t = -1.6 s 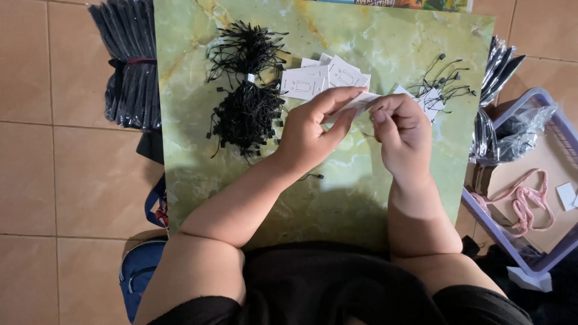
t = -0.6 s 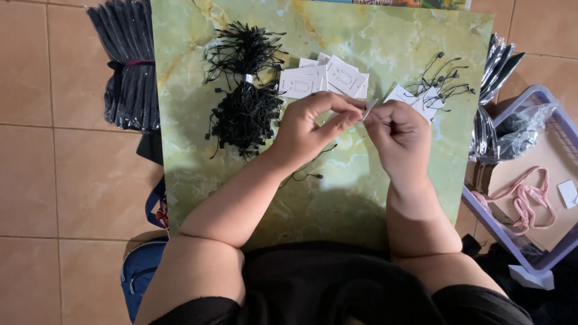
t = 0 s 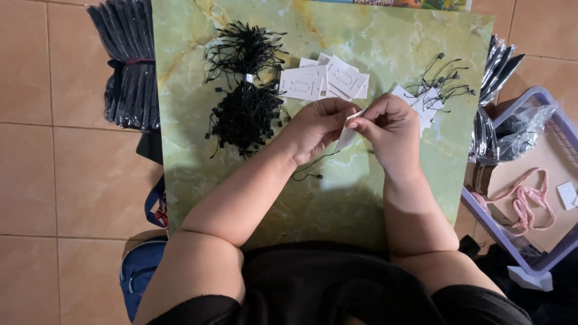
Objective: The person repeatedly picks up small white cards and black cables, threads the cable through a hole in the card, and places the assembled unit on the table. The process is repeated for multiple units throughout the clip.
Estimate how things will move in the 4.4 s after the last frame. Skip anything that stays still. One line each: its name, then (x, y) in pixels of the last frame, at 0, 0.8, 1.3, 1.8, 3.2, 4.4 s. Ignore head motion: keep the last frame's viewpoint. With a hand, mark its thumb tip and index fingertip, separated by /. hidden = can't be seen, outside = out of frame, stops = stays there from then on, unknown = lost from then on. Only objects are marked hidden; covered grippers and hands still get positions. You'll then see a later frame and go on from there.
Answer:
white card: (348, 131) (369, 123) (384, 118) (378, 154) (350, 141) (350, 130)
black tag cord: hidden hidden hidden (374, 119) (362, 139) (331, 96)
left hand: (351, 114)/(356, 114) (359, 117)/(358, 110) (353, 129)/(369, 120) (355, 132)/(359, 121) (340, 123)/(353, 120) (300, 72)/(307, 77)
right hand: (349, 118)/(364, 120) (342, 129)/(341, 134) (400, 97)/(386, 103) (375, 98)/(369, 99) (360, 139)/(361, 133) (356, 126)/(356, 124)

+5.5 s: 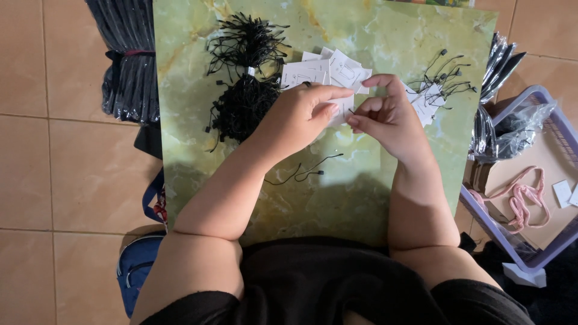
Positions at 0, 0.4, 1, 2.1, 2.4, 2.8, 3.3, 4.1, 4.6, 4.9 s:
white card: (338, 110) (338, 118) (383, 130) (420, 111) stops
black tag cord: (351, 114) (353, 118) (388, 100) (445, 82) (445, 82) (445, 82) (445, 82) hidden hidden hidden
white card: (303, 76) (303, 76) (303, 76) (301, 84) (302, 89) (305, 81) (338, 87) (355, 105) (361, 105) (371, 104)
black tag cord: (310, 168) (310, 168) (310, 168) (310, 168) (310, 168) (311, 156) (326, 150) (373, 132) stops
left hand: (335, 109)/(350, 94) (335, 115)/(351, 104) (371, 134)/(380, 101) (307, 96)/(300, 70) (312, 104)/(300, 75) (312, 91)/(307, 76) (335, 86)/(338, 72) (359, 109)/(360, 101) (360, 109)/(365, 101) (359, 108)/(365, 106)
right hand: (350, 122)/(363, 84) (358, 116)/(355, 129) (395, 93)/(389, 101) (344, 159)/(342, 151) (346, 149)/(342, 156) (357, 151)/(350, 157) (342, 144)/(329, 147) (374, 102)/(376, 102) (378, 103)/(378, 108) (376, 106)/(376, 113)

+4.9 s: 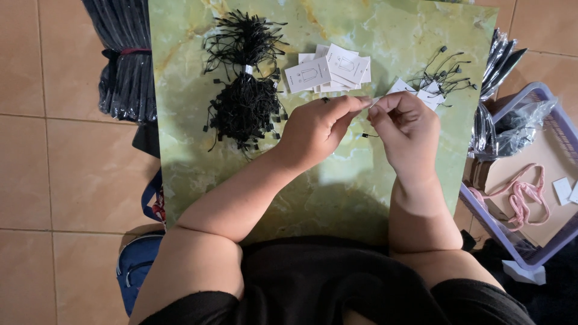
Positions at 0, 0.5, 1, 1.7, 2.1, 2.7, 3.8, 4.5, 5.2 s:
white card: (369, 105) (370, 106) (361, 123) (358, 121) (344, 150) (366, 118) (404, 96) stops
black tag cord: (375, 135) (374, 135) (368, 124) (345, 106) (368, 126) (385, 111) (442, 93) stops
white card: (308, 74) (308, 74) (308, 74) (308, 74) (308, 74) (308, 74) (285, 86) (287, 88) (309, 76)
black tag cord: (279, 183) (279, 183) (279, 183) (279, 183) (279, 183) (279, 183) (279, 183) (301, 177) (356, 183)
left hand: (357, 109)/(363, 107) (356, 112)/(359, 111) (364, 116)/(371, 111) (327, 84)/(331, 88) (367, 121)/(364, 116) (367, 127)/(374, 115) (300, 87)/(283, 103) (311, 81)/(301, 70) (318, 79)/(320, 66)
right hand: (375, 106)/(375, 113) (375, 106)/(378, 111) (370, 114)/(374, 112) (361, 119)/(360, 109) (345, 140)/(344, 146) (400, 102)/(390, 103) (360, 126)/(355, 120) (316, 173)/(314, 180) (364, 200)/(345, 185)

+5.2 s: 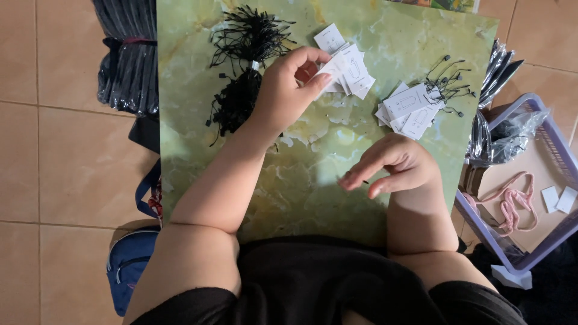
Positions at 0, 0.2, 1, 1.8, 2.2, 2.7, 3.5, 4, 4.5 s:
white card: (332, 70) (341, 83) (382, 103) (388, 107) (388, 108) (392, 113) (392, 107) (393, 115) (395, 129)
black tag cord: (364, 181) (334, 153) (379, 136) (383, 139) (384, 139) (384, 140) (381, 130) (378, 135) (395, 129)
left hand: (327, 78)/(330, 65) (339, 86)/(344, 64) (370, 117)/(371, 105) (374, 117)/(373, 115) (373, 117)/(372, 116) (372, 120)/(377, 116) (373, 116)/(378, 112) (369, 121)/(378, 120) (377, 138)/(381, 132)
right hand: (370, 199)/(352, 184) (352, 160)/(341, 156) (382, 107)/(387, 110) (388, 110)/(388, 118) (387, 112)/(390, 119) (390, 118)/(392, 128) (389, 111)/(387, 117) (390, 118)/(387, 124) (388, 128)/(395, 125)

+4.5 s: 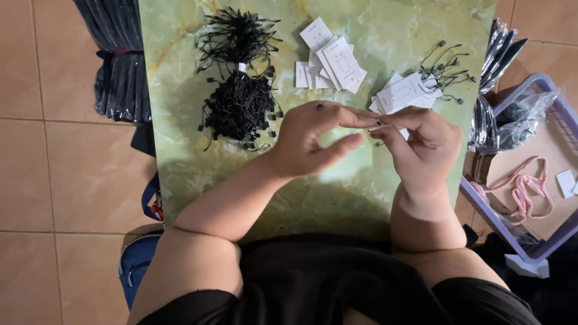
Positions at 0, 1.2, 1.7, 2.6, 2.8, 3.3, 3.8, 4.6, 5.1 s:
white card: (377, 127) hidden hidden (413, 95) (420, 103) (422, 102) (422, 102) hidden hidden
black tag cord: (379, 126) (367, 143) (413, 108) (440, 81) (443, 90) (443, 104) stops
white card: (341, 60) (341, 60) (341, 60) (341, 60) (341, 60) (341, 60) (324, 71) (243, 57) (160, 67)
left hand: (362, 137)/(367, 130) (362, 132)/(363, 126) (372, 141)/(374, 93) (308, 82)/(300, 51) (330, 102)/(342, 65) (308, 69)/(317, 49) (312, 70)/(317, 57) (221, 36)/(237, 56) (155, 29)/(171, 62)
right hand: (377, 124)/(384, 120) (343, 140)/(345, 140) (391, 100)/(376, 103) (444, 77)/(439, 90) (434, 79)/(435, 79) (339, 86)/(375, 56) (341, 102)/(356, 71) (289, 138)/(283, 133) (283, 138)/(283, 141)

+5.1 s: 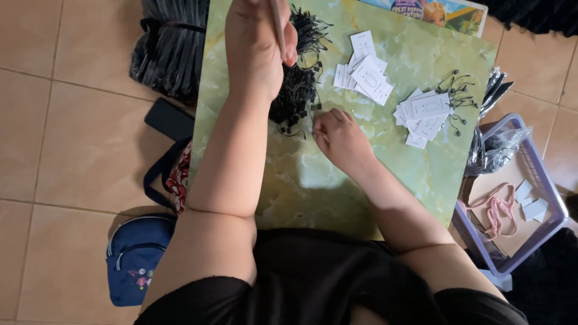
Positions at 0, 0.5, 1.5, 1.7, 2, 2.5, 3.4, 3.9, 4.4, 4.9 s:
white card: (279, 25) (300, 29) (360, 79) (359, 71) (370, 99) (366, 89) (375, 106) (372, 92) (364, 81) (360, 87)
black tag cord: (313, 115) (338, 115) (382, 101) (385, 99) (389, 102) (395, 104) (390, 112) (381, 108) stops
left hand: outside/(281, 25) (308, 22)/(309, 23) (382, 68)/(385, 79) (382, 59)/(395, 72) (396, 90)/(396, 100) (386, 82)/(397, 100) (403, 91)/(396, 115) (401, 82)/(384, 109) (388, 75)/(375, 97) (395, 87)/(382, 97)
right hand: (318, 128)/(317, 131) (356, 133)/(348, 132) (384, 105)/(385, 102) (383, 107)/(384, 106) (394, 105)/(390, 112) (402, 102)/(398, 103) (385, 123)/(382, 97) (373, 106)/(377, 99) (391, 104)/(390, 89) (393, 105)/(387, 99)

